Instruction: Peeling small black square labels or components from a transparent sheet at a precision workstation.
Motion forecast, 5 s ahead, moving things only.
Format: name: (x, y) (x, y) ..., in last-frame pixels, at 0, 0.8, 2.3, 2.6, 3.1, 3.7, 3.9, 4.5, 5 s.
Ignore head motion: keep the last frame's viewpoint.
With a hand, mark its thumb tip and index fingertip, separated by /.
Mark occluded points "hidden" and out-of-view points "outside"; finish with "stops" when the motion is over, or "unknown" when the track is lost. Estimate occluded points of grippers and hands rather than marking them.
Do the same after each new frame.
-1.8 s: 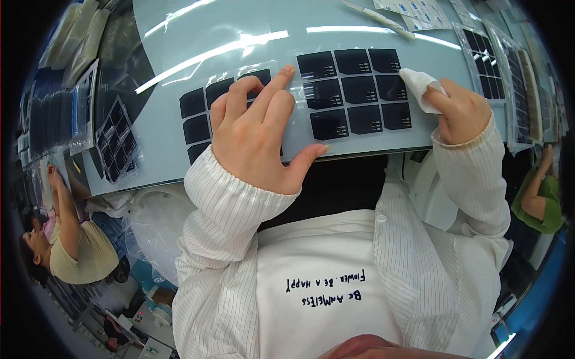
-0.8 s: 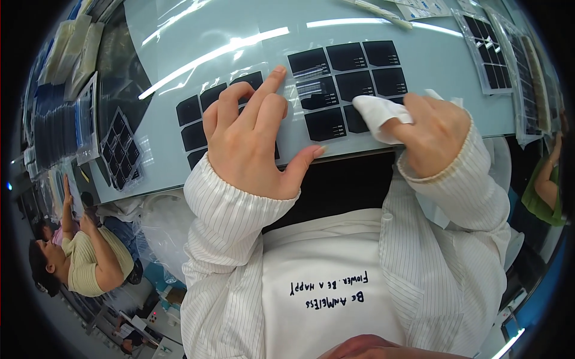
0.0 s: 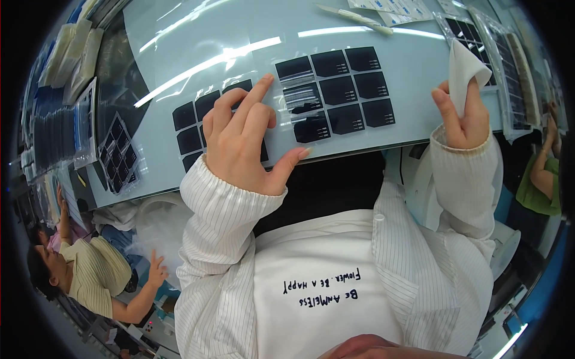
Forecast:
white wiping cloth: (465, 72) (435, 50) hidden hidden hidden (429, 31) stops
clear sheet of nine black squares: (338, 91) (338, 91) (224, 107) (170, 73) (187, 26) (224, 47) (230, 55) (231, 63) (230, 64)
left hand: (292, 152)/(271, 114) (303, 160)/(283, 144) (125, 144)/(110, 145) (84, 141)/(72, 138) (137, 89)/(135, 80) (171, 85)/(173, 87) (176, 94)/(177, 94) (174, 104)/(164, 79) (173, 104)/(162, 77)
right hand: (437, 93)/(444, 75) (443, 41)/(450, 38) (324, 54)/(320, 35) (265, 10)/outside outside (262, 12)/(270, 11) (267, 22)/(276, 22) (267, 30)/(276, 29) (270, 32)/(278, 29)

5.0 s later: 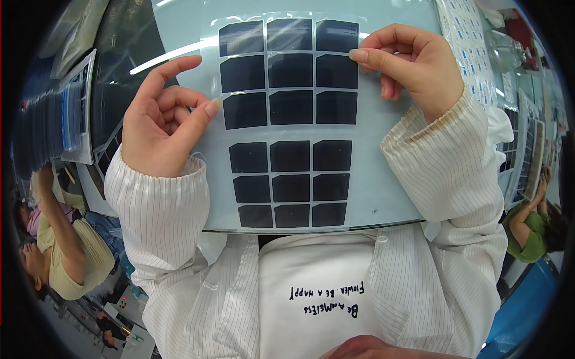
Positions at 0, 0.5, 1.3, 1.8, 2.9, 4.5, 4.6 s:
clear sheet of nine black squares: (290, 71) (290, 70) (293, 70) (292, 71) (293, 70) (276, 50) (282, 48)
left hand: (210, 109)/(195, 66) (209, 110)/(195, 63) (212, 111)/(200, 62) (213, 110)/(200, 61) (215, 109)/(205, 61) (220, 111)/(215, 70) (210, 120)/(201, 81)
right hand: (359, 57)/(362, 53) (358, 56)/(362, 52) (356, 58)/(362, 52) (357, 57)/(363, 52) (355, 57)/(360, 50) (320, 89)/(330, 18) (319, 86)/(332, 17)

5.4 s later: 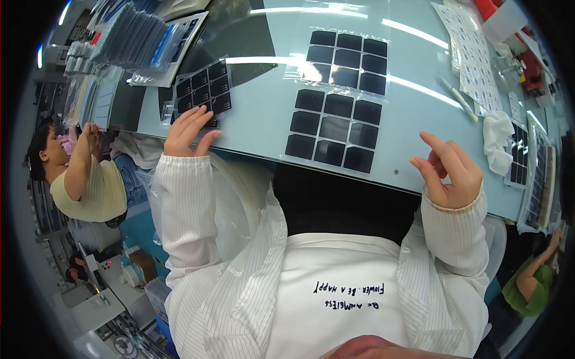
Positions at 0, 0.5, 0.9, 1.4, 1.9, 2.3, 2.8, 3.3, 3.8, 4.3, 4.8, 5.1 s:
clear sheet of nine black squares: (202, 92) (202, 88) (163, 84) (375, 144) (421, 158) (431, 153) (427, 157) (421, 154) (418, 155) (424, 151) (427, 154) (418, 155)
clear protective film scraps: hidden hidden hidden hidden hidden hidden hidden hidden hidden (442, 169) (432, 163) (425, 159)
left hand: (218, 136)/(210, 113) (227, 111)/(228, 101) (142, 97)/(141, 92) (356, 199)/(383, 181) (376, 166)/(390, 145) (378, 162)/(390, 119) (379, 149)/(396, 105) (370, 134)/(397, 108) (373, 137)/(400, 111) stops
right hand: (416, 160)/(424, 134) (407, 157)/(412, 137) (412, 157)/(417, 138) (428, 161)/(409, 167) (452, 174)/(450, 179) (482, 174)/(488, 162) (417, 125)/(405, 106) (416, 126)/(409, 111) (415, 129)/(413, 117) (446, 177)/(452, 168) (443, 135)/(449, 131) (412, 147)/(407, 130)

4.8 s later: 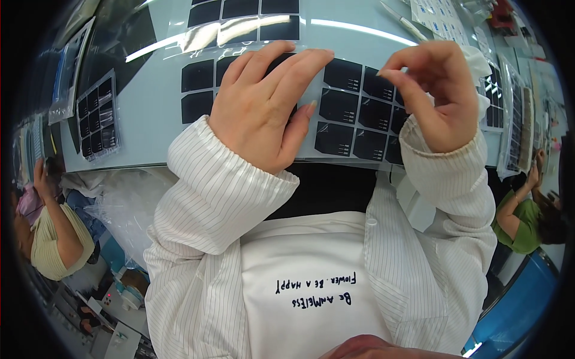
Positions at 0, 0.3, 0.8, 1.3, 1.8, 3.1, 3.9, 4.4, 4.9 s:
clear sheet of nine black squares: (375, 114) (363, 117) (378, 98) (377, 107) stops
clear protective film scraps: (385, 117) (374, 114) (357, 109) hidden hidden hidden hidden (409, 181) hidden
left hand: (297, 102)/(327, 54) (298, 101)/(328, 55) (289, 105)/(329, 56) (300, 111)/(334, 59) (303, 114)/(333, 55) (305, 118)/(330, 56) (300, 116)/(329, 56) (297, 120)/(333, 59) (303, 118)/(325, 56)
right hand: (396, 79)/(405, 74) (353, 100)/(342, 80) (378, 127)/(374, 119) (406, 139)/(434, 144) (359, 145)/(339, 119) (391, 139)/(377, 119) (388, 145)/(374, 120) (409, 196)/(418, 184) (404, 95)/(412, 99)

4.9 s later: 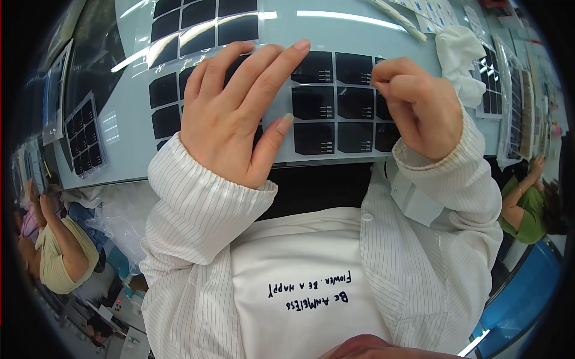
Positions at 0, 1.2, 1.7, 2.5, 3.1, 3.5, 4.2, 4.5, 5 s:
clear protective film scraps: hidden (439, 94) (449, 111) (460, 132) hidden hidden (461, 140) (435, 130) (386, 117)
right hand: (387, 84)/(393, 89) (402, 76)/(419, 76) (361, 72)/(349, 50) (446, 141)/(456, 125) (418, 71)/(419, 50) (389, 79)/(388, 69) (438, 123)/(447, 123) (393, 99)/(381, 83) (410, 124)/(407, 117)

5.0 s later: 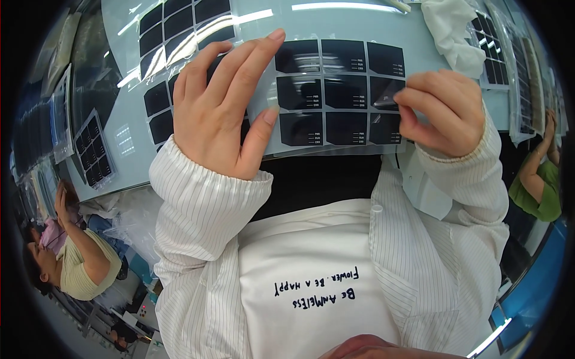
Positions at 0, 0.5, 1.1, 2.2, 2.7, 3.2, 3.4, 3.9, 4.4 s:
clear sheet of nine black squares: (346, 92) (345, 90) (342, 89) (346, 90) (332, 84) (345, 85) (343, 81) (345, 67) outside
clear protective film scraps: (387, 97) (476, 135) hidden hidden hidden hidden hidden hidden hidden
left hand: (262, 113)/(281, 40) (267, 110)/(283, 39) (266, 112)/(274, 40) (259, 106)/(270, 27) (255, 103)/(248, 38) (263, 98)/(278, 70) (273, 100)/(288, 82) (259, 95)/(275, 81) (133, 32)/(126, 5)
right hand: (413, 103)/(408, 94) (454, 118)/(476, 135) (394, 121)/(382, 113) (509, 164)/(512, 160) (481, 154)/(483, 153) (451, 155)/(467, 157) (491, 148)/(499, 150) (460, 84)/(466, 58) outside

